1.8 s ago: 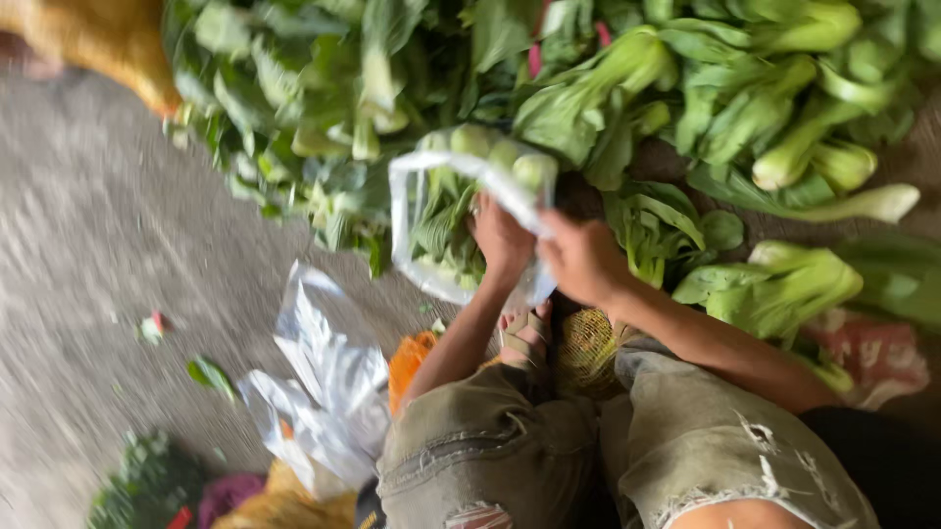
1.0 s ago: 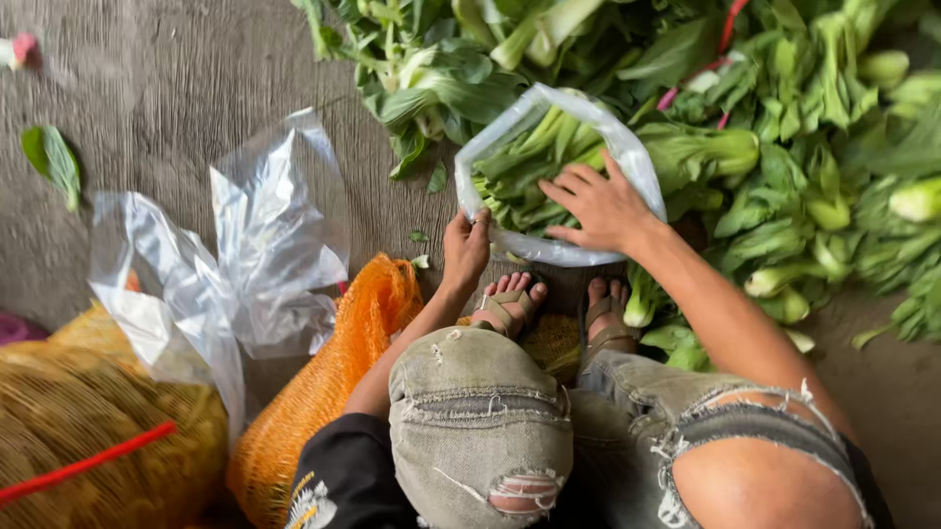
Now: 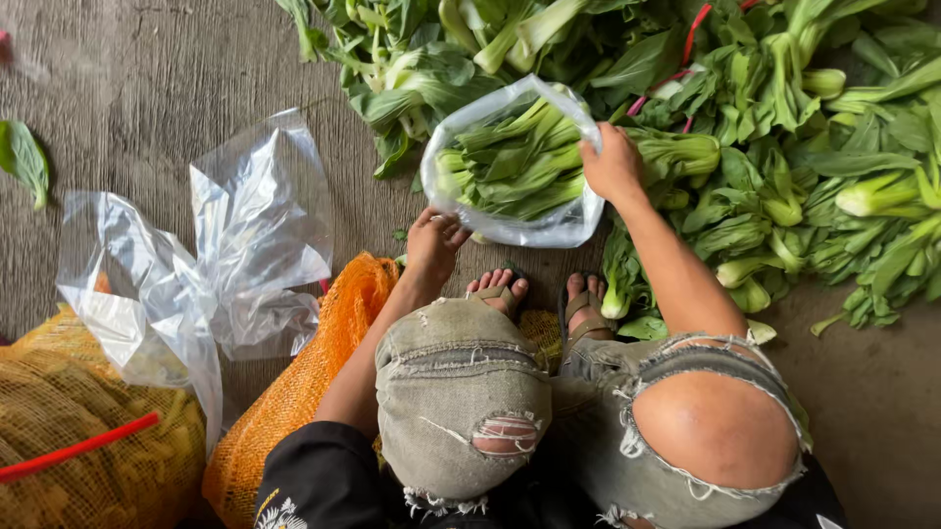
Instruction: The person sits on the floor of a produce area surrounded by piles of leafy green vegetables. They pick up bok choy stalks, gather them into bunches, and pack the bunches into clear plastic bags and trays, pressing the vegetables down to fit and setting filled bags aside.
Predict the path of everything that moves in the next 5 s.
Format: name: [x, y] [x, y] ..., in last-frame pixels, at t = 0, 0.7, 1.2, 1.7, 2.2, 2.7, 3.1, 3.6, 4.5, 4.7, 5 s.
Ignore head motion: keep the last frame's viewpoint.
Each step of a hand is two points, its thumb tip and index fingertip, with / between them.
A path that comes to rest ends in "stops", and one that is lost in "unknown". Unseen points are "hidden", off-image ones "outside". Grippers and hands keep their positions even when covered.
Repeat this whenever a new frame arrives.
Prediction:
clear plastic bag of bok choy: [512, 162] [547, 229] [552, 227] [562, 216] [558, 200] [556, 199] [552, 201] [544, 208] [551, 211] [548, 213] [561, 199]
left hand: [450, 214]/[450, 206] [442, 229]/[443, 225] [454, 201]/[455, 195] [476, 208]/[466, 199] [531, 214]/[546, 201] [562, 207]/[554, 183] [436, 172]/[419, 180] [458, 244]/[459, 234] [492, 140]/[495, 153] [489, 140]/[495, 144] [486, 164]/[488, 144]
right hand: [578, 136]/[601, 111] [668, 224]/[652, 216] [676, 200]/[657, 228] [691, 202]/[670, 217] [664, 211]/[668, 202] [579, 302]/[573, 285] [663, 232]/[675, 232] [647, 246]/[642, 239] [619, 152]/[613, 153] [629, 142]/[622, 140] [661, 179]/[664, 173]

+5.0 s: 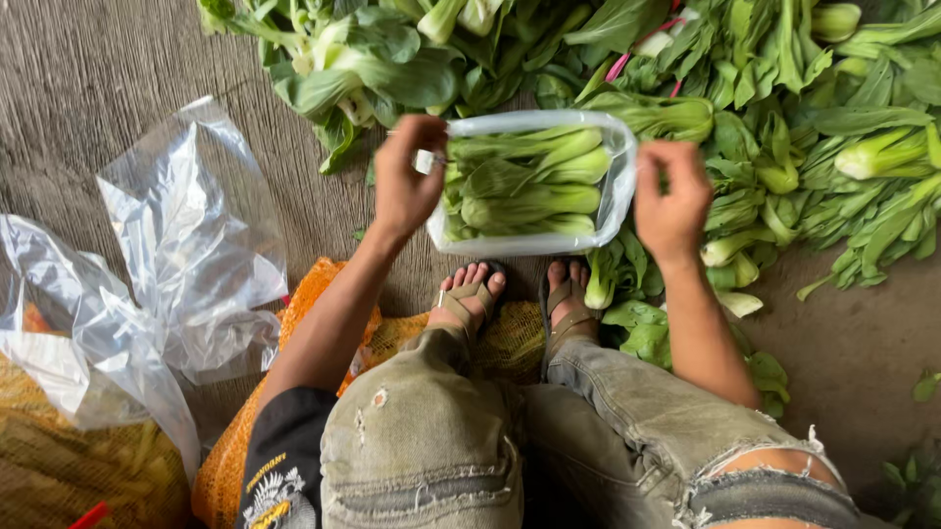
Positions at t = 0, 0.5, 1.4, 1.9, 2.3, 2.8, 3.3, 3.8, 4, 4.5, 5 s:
bunch of bok choy: hidden hidden hidden hidden hidden hidden [695, 346] [695, 346] [695, 346] [695, 346] [652, 345]
left hand: [440, 149]/[439, 127] [419, 173]/[394, 178] [416, 180]/[398, 149] [459, 155]/[451, 136] [445, 172]/[442, 153] [425, 192]/[427, 156] [457, 234]/[446, 211] [481, 306]/[498, 282] [493, 237]/[499, 224] [597, 236]/[644, 258] [529, 297]/[542, 292]
right hand: [643, 154]/[646, 147] [625, 182]/[633, 177] [635, 165]/[630, 151] [546, 163]/[535, 133] [513, 216]/[510, 191] [479, 269]/[469, 233] [655, 224]/[662, 211] [607, 328]/[610, 302] [685, 286]/[687, 268] [669, 162]/[616, 155] [685, 343]/[700, 346]

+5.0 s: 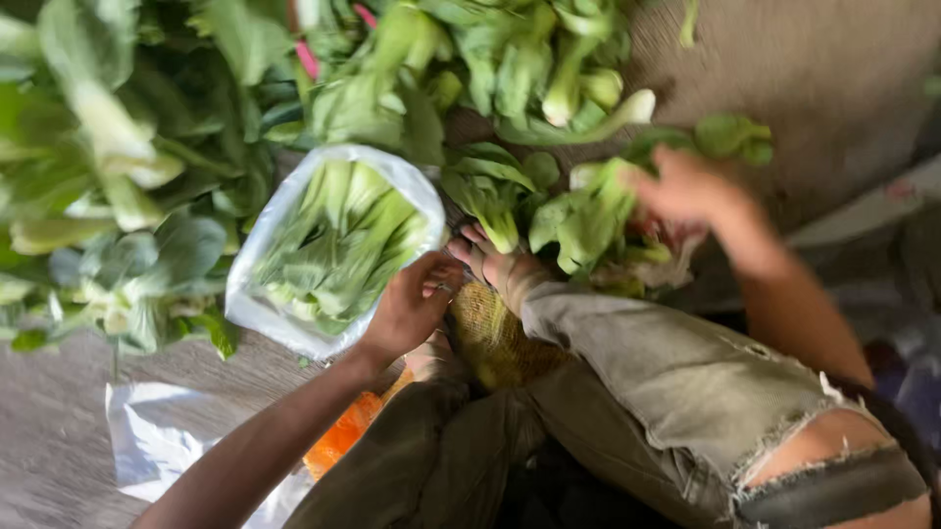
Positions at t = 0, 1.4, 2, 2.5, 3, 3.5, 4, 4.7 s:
bunch of bok choy: [591, 213] [362, 283] [470, 224] [446, 225] [433, 261] [393, 294] [459, 288] [447, 223]
left hand: [448, 286]/[457, 269] [399, 290]/[365, 192] [513, 256]/[450, 175] [505, 262]/[411, 159] [498, 288]/[380, 178] [453, 323]/[346, 204] [483, 338]/[446, 210] [506, 285]/[420, 180]
right hand: [617, 183]/[641, 163] outside [500, 187]/[486, 114] [495, 195]/[461, 133] [496, 223]/[399, 171] [588, 198]/[579, 149] [509, 182]/[494, 106] [489, 180]/[462, 120]

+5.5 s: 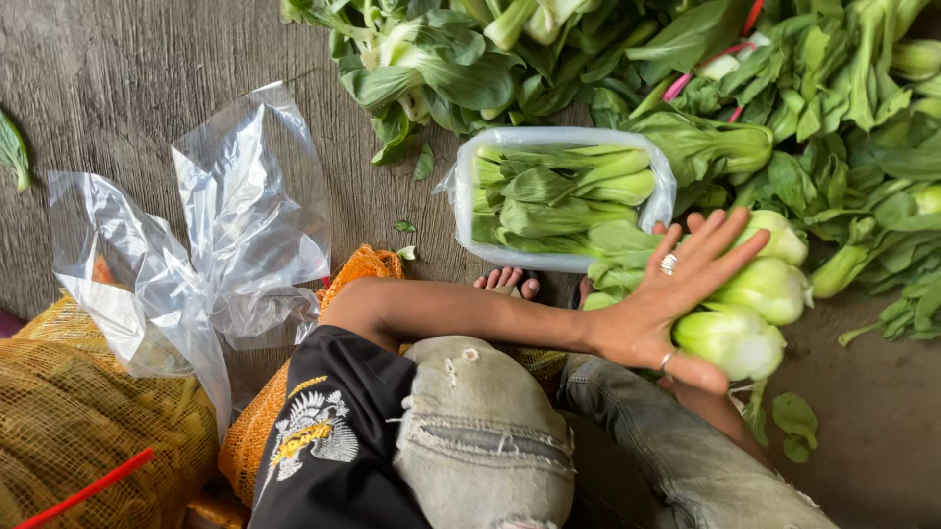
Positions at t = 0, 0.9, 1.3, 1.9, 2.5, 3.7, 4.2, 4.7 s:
bunch of bok choy: [713, 287] [862, 428] [882, 500] [761, 393] [671, 297] [682, 284] [633, 254] [544, 205]
left hand: [720, 389]/[746, 239] [679, 204]/[690, 182] [617, 312]/[649, 321] [761, 281]/[791, 229] [685, 238]/[712, 183] [670, 190]/[732, 175] [570, 140]/[595, 113] [490, 138]/[495, 119]
right hand: [678, 355]/[686, 256] [903, 500]/[919, 405] outside [733, 420]/[808, 336] [627, 329]/[705, 253] [614, 382]/[652, 263] [609, 348]/[624, 212] [552, 251]/[504, 144]

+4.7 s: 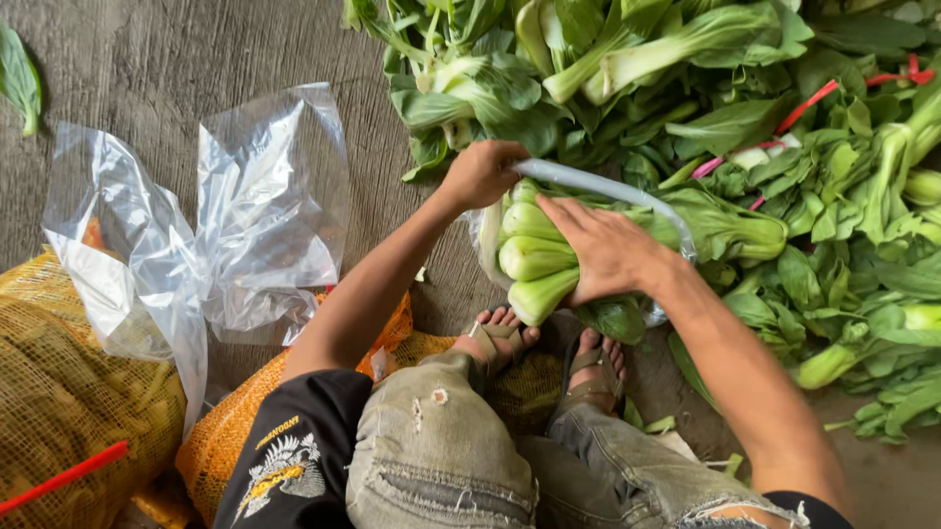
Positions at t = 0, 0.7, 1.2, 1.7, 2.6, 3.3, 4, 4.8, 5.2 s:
clear plastic bag of bok choy: [581, 242] [580, 234] [586, 241] [576, 238] [586, 237] [595, 227] [589, 224] [584, 233] [590, 239]
bunch of bok choy: [566, 257] [571, 231] [578, 236] [574, 236] [587, 245] [596, 221] [603, 214] [608, 224] [601, 230]
left hand: [519, 177]/[526, 160] [499, 172]/[497, 167] [512, 243]/[502, 244] [519, 160]/[493, 120] [543, 242]/[555, 209] [538, 279]/[533, 278] [584, 316]/[562, 315] [618, 243]/[610, 211] [585, 231]/[586, 204]
right hand: [564, 302]/[538, 191] [535, 268]/[549, 162] [529, 281]/[537, 179] [507, 269]/[520, 168] [602, 192]/[608, 170] [540, 267]/[536, 238] [546, 260]/[572, 246] [568, 271]/[574, 231] [567, 256]/[572, 217]

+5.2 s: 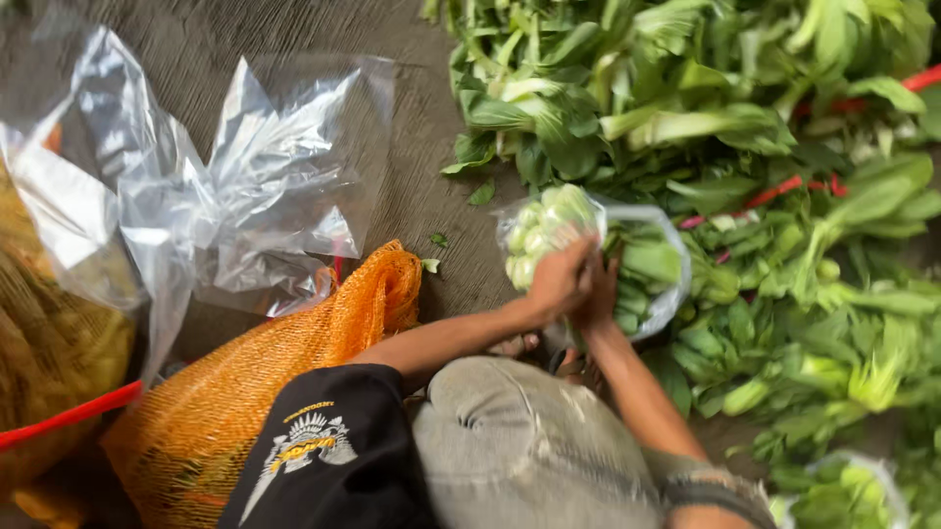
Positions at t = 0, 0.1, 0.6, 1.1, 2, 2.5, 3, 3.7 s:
clear plastic bag of bok choy: [595, 264] [602, 265] [607, 274] [597, 280] [603, 283] [596, 287] [590, 278] [606, 289]
bunch of bok choy: [591, 260] [598, 257] [595, 267] [585, 274] [584, 266] [574, 274] [558, 273] [610, 286]
left hand: [591, 257]/[595, 234] [573, 236]/[575, 210] [584, 333]/[656, 289] [539, 323]/[620, 284] [599, 305]/[627, 273] [587, 306]/[604, 261] [576, 314]/[587, 263] [585, 271]/[599, 249]
right hand: [557, 278]/[570, 244] [560, 261]/[568, 228] [668, 294]/[684, 297] [616, 330]/[608, 326] [641, 309]/[640, 307] [647, 284]/[661, 271] [634, 232]/[635, 230] [730, 370]/[727, 362]

